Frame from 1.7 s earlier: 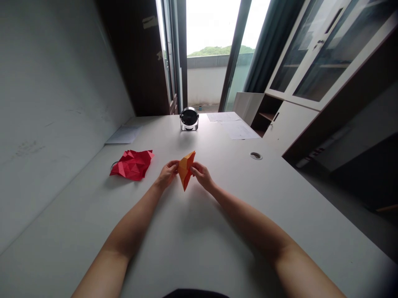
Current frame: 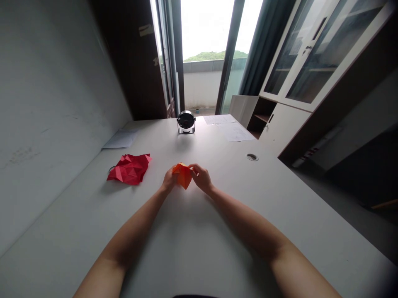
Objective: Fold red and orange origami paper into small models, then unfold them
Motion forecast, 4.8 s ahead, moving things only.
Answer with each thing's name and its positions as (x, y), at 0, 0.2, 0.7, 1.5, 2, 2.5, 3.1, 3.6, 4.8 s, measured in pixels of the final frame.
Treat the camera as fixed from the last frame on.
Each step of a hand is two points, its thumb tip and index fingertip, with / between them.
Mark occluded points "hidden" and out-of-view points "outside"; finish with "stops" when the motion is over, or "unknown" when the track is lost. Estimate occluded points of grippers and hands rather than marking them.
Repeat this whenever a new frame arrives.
orange origami paper: (183, 175) (184, 173) (184, 171) (184, 170) (186, 173) (189, 177) (184, 182) (187, 180) (187, 166)
right hand: (192, 170)/(189, 169) (193, 171)/(190, 168) (196, 171)/(192, 168) (194, 170)/(192, 166) (191, 169)/(194, 172) (191, 168)/(192, 170) (188, 173)/(190, 176) (192, 167)/(197, 173) (192, 168)/(190, 168)

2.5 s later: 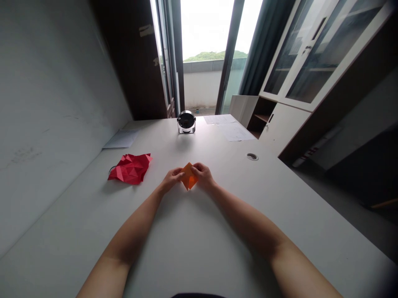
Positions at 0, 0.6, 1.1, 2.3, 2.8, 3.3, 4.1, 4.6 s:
orange origami paper: (189, 176) (185, 182) (187, 180) (187, 165) (187, 164) (188, 168) (186, 175) (183, 174)
left hand: (185, 173)/(188, 171) (182, 170)/(182, 175) (182, 170)/(182, 174) (179, 168)/(179, 167) (184, 171)/(184, 165) (185, 172)/(185, 165) (185, 171)/(186, 173) (180, 168)/(182, 171)

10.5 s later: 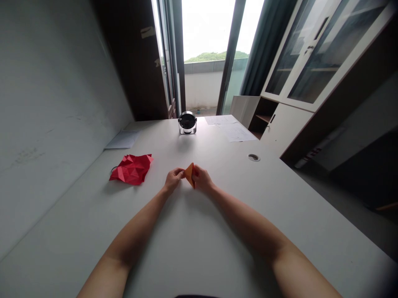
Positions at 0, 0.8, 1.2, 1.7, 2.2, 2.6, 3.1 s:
left hand: (185, 172)/(186, 172) (186, 173)/(187, 174) (187, 173)/(188, 172) (188, 173)/(185, 168) (191, 177)/(187, 178) (188, 172)/(188, 172) (184, 172)/(187, 169)

